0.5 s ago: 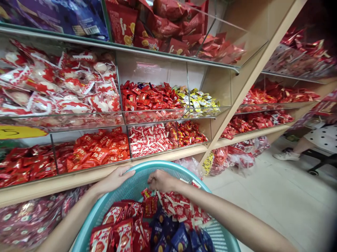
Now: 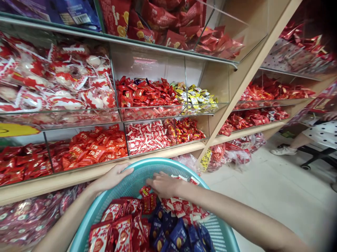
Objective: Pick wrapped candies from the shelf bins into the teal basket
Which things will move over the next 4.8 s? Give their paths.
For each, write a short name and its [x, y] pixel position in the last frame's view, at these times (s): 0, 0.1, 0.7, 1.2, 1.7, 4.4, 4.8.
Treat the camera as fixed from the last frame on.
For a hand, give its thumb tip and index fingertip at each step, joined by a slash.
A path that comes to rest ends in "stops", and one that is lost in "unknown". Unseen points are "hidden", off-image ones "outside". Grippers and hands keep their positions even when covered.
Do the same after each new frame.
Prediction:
teal plastic basket: [155, 217] [154, 217] [155, 216] [156, 209] [155, 208] [152, 226] [155, 228]
left hand: [135, 169]/[138, 172] [135, 169]/[138, 171] [135, 169]/[137, 172] [136, 169]/[139, 172] [136, 169]/[139, 172] [161, 163]/[167, 158] [159, 163]/[165, 158]
right hand: [155, 189]/[150, 187] [155, 191]/[150, 187] [154, 193]/[156, 186] [177, 134]/[177, 140] [178, 131]/[181, 131] [232, 238]/[231, 216] [158, 197]/[151, 183]

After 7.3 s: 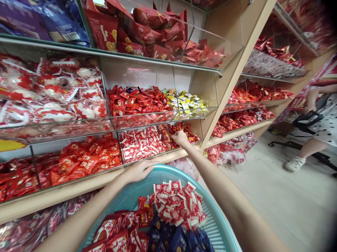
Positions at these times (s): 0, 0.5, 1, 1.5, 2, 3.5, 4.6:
teal plastic basket: [155, 221] [155, 222] [154, 229] [153, 232] [153, 232] [153, 232] [154, 227]
red and yellow wrapped candy: hidden hidden [186, 139] [145, 196] [137, 199] stops
right hand: [173, 137]/[173, 138] [170, 142]/[173, 143] [188, 142]/[189, 146] [152, 191]/[152, 194] [152, 201]/[150, 192] [176, 181]/[174, 181] [177, 137]/[180, 139]

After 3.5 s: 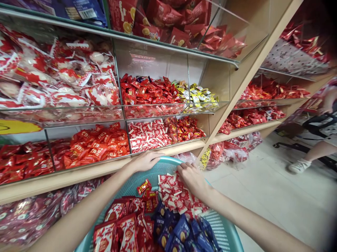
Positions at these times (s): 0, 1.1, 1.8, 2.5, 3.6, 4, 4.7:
red and yellow wrapped candy: hidden hidden [192, 129] [158, 180] [156, 186] stops
right hand: [181, 173]/[180, 173] [183, 130]/[186, 132] [194, 129]/[194, 135] [163, 177]/[165, 181] [179, 141]/[182, 141] [181, 138]/[182, 140] [179, 135]/[182, 139]

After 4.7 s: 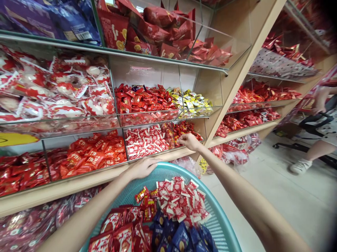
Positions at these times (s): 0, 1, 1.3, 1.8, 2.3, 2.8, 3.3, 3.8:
red and yellow wrapped candy: [177, 142] [156, 186] hidden hidden hidden hidden hidden hidden
red and yellow wrapped candy: hidden hidden hidden hidden [183, 141] [162, 177] hidden hidden
right hand: [176, 141]/[179, 143] [159, 178]/[160, 181] [185, 140]/[186, 142] [181, 143]/[184, 139] [183, 142]/[185, 139] [164, 181]/[165, 176] [148, 197]/[149, 184] [181, 140]/[182, 140]

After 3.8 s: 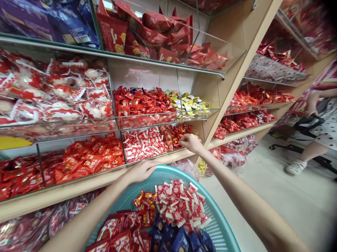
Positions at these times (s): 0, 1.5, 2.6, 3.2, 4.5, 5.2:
teal plastic basket: [157, 222] [157, 221] [157, 228] hidden [158, 229] [157, 229]
red and yellow wrapped candy: hidden [181, 141] [150, 194] hidden hidden hidden
red and yellow wrapped candy: hidden hidden hidden [177, 143] [154, 188] [146, 200]
right hand: [180, 142]/[181, 143] [183, 140]/[182, 141] [157, 182]/[155, 186] [179, 141]/[179, 142] [156, 181]/[160, 186] [149, 207]/[149, 207]

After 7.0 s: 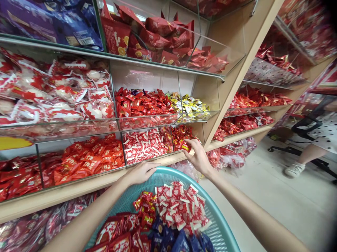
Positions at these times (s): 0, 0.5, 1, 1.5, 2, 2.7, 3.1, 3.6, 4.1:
teal plastic basket: [157, 223] [157, 232] [157, 232] [157, 228] [159, 221] [160, 221] [159, 224] [157, 229] [157, 232]
red and yellow wrapped candy: [185, 146] [150, 197] hidden hidden hidden hidden hidden hidden hidden
red and yellow wrapped candy: hidden hidden hidden hidden hidden hidden hidden [194, 148] [141, 200]
right hand: [186, 150]/[184, 139] [153, 205]/[149, 197] [139, 204]/[136, 203] [154, 190]/[151, 188] [171, 140]/[172, 133] [173, 138]/[172, 134] [173, 135]/[171, 135] [199, 146]/[197, 143] [148, 198]/[142, 199]

